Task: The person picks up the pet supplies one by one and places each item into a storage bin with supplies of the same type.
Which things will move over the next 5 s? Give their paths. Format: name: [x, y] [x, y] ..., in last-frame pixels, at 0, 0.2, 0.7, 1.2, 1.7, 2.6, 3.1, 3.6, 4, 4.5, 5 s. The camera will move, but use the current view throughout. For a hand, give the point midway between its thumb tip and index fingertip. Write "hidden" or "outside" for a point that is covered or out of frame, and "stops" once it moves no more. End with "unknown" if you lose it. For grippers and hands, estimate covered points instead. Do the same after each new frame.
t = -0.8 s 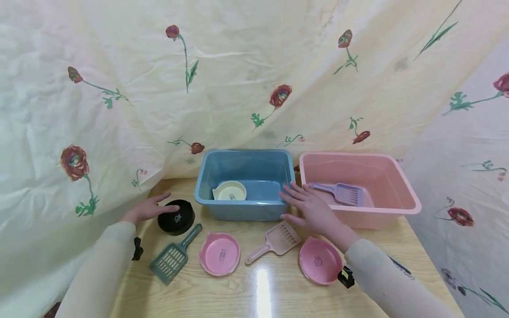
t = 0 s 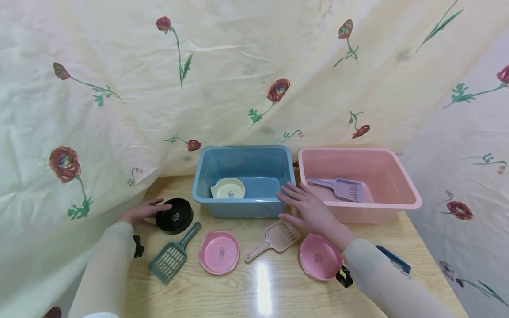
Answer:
black pet bowl: [175, 216] [176, 216] [182, 221] [184, 222] [185, 221] [166, 200] [164, 182] [189, 175] [218, 168] [250, 173] [261, 183]
left hand: [174, 203] [175, 205] [179, 211] [179, 215] [179, 215] [163, 186] [161, 165] [187, 157] [218, 151] [252, 156] [265, 167]

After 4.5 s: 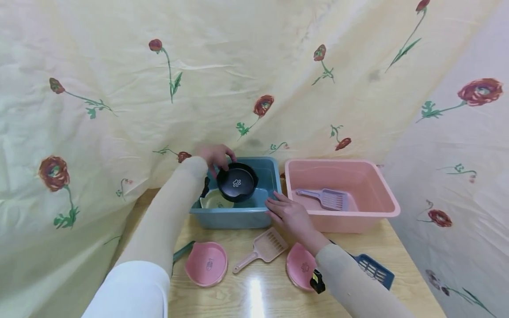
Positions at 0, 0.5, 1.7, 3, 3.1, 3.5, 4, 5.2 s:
black pet bowl: [237, 182] [248, 192] [254, 199] stops
left hand: [239, 166] [252, 177] [265, 188] [234, 177] [227, 181] [198, 210] [200, 237] [213, 248]

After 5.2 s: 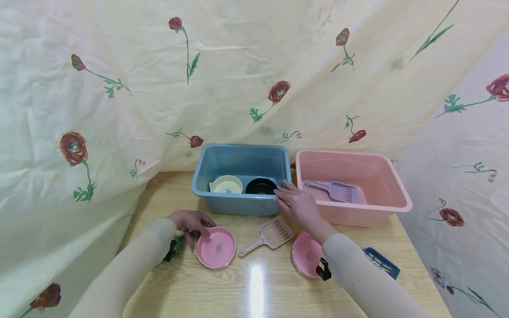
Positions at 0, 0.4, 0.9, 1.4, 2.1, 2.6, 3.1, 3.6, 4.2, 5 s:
pink cat-ear pet bowl: [216, 247] [217, 248] [216, 249] [203, 238] [204, 191] [220, 169] [225, 173] [225, 182] stops
left hand: [221, 233] [221, 234] [221, 234] [211, 221] [211, 174] [226, 153] [234, 159] [234, 168] [235, 171] [233, 162]

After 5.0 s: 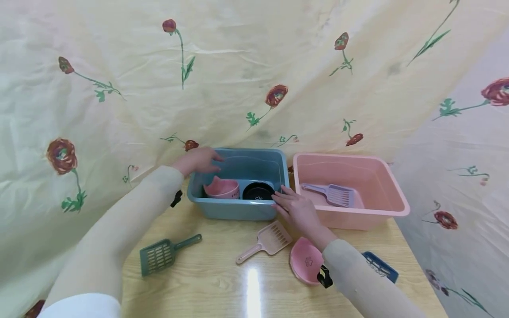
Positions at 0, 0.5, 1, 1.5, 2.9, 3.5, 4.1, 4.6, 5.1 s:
left hand: [230, 167] [212, 187] [216, 199] [218, 201] stops
right hand: [280, 202] [280, 202] [281, 202] [280, 202] [289, 208] [314, 237] [322, 242] [323, 246] [321, 249]

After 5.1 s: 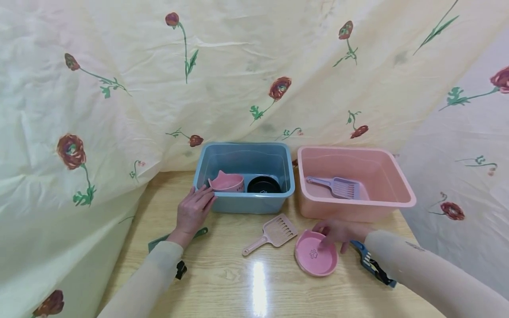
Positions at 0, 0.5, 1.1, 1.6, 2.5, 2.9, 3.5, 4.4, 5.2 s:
pink cat-ear pet bowl: [317, 254] [313, 257] [310, 262] [305, 260] [283, 182] [268, 169] [264, 177] stops
right hand: [326, 242] [326, 241] [322, 243] [314, 240] [287, 164] [271, 153] [269, 162] [269, 169] [278, 162]

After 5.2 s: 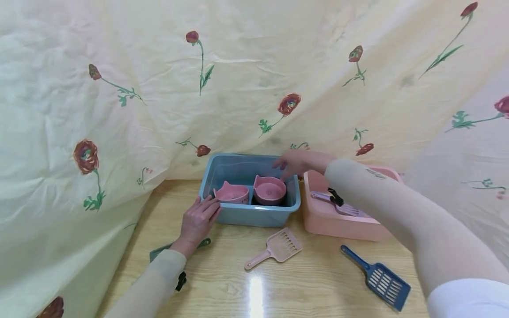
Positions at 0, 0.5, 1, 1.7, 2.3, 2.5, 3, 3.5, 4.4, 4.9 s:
dark blue litter scoop: [380, 279] [380, 279] [380, 279] [380, 279] [380, 279] [380, 279] [380, 280] [375, 273] [336, 271] [311, 269]
right hand: [284, 174] [327, 195] [362, 228] [370, 254] [368, 258] [369, 261] [365, 265] [358, 274] [331, 285] [308, 279]

